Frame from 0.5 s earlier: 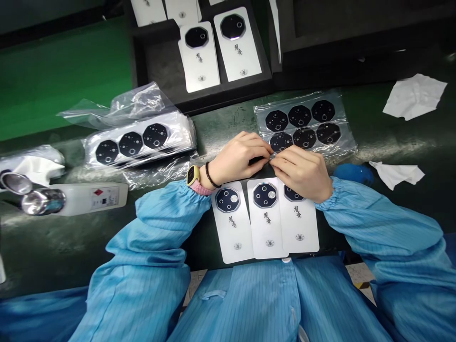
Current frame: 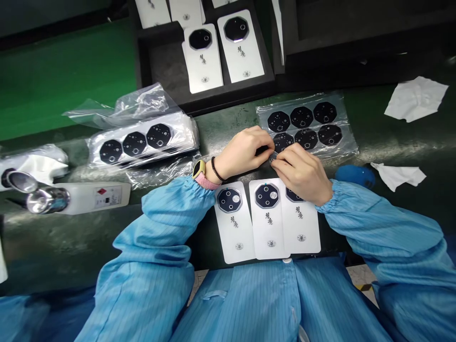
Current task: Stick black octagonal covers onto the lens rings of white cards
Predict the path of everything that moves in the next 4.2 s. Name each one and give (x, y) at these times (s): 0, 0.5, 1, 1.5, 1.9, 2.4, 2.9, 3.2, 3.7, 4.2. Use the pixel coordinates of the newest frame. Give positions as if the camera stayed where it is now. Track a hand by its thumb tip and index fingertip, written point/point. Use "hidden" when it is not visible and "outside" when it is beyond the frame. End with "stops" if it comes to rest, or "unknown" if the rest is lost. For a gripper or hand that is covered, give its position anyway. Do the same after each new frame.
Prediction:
clear sheet of six black octagonal covers: (304, 128) (306, 126) (305, 130) (305, 130) (303, 130) (302, 130) (303, 129) (304, 128) (302, 137) (280, 133)
clear protective film: hidden (298, 128) (306, 123) (305, 123) (305, 125) (307, 121) (338, 109) (373, 99) (432, 96) outside
left hand: (272, 148)/(271, 154) (286, 120)/(284, 128) (290, 113)/(290, 120) (267, 143)/(271, 142) (263, 147)/(270, 144) (260, 146)/(271, 146) (260, 145)/(270, 147) (259, 147)/(271, 148) (259, 152)/(267, 152) (241, 158)/(253, 153)
right hand: (278, 160)/(273, 168) (280, 162)/(274, 169) (296, 135)/(300, 118) (290, 127)/(285, 125) (307, 121)/(293, 128) (330, 111)/(313, 114) (384, 111)/(360, 108) (425, 102)/(406, 87) outside outside

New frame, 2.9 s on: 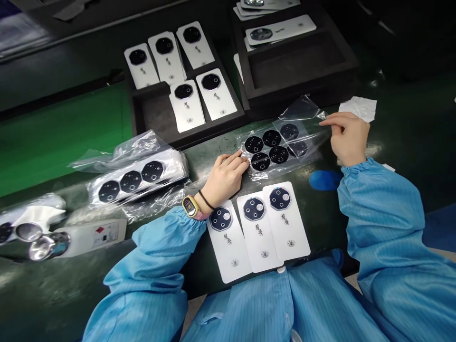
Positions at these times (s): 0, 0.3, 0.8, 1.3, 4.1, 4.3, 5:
clear sheet of six black octagonal covers: (275, 147) (275, 147) (275, 154) (256, 154) stops
clear protective film: (299, 128) (324, 118) (366, 110) (408, 96) hidden hidden hidden
left hand: (240, 166)/(250, 166) (240, 168)/(251, 166) (240, 172)/(249, 170) (226, 179)/(236, 174) unknown
right hand: (332, 126)/(315, 125) (359, 116)/(343, 107) (414, 109)/(402, 95) outside/(455, 73) (276, 265)/(266, 237) (275, 267)/(266, 235) (284, 191)/(282, 191)

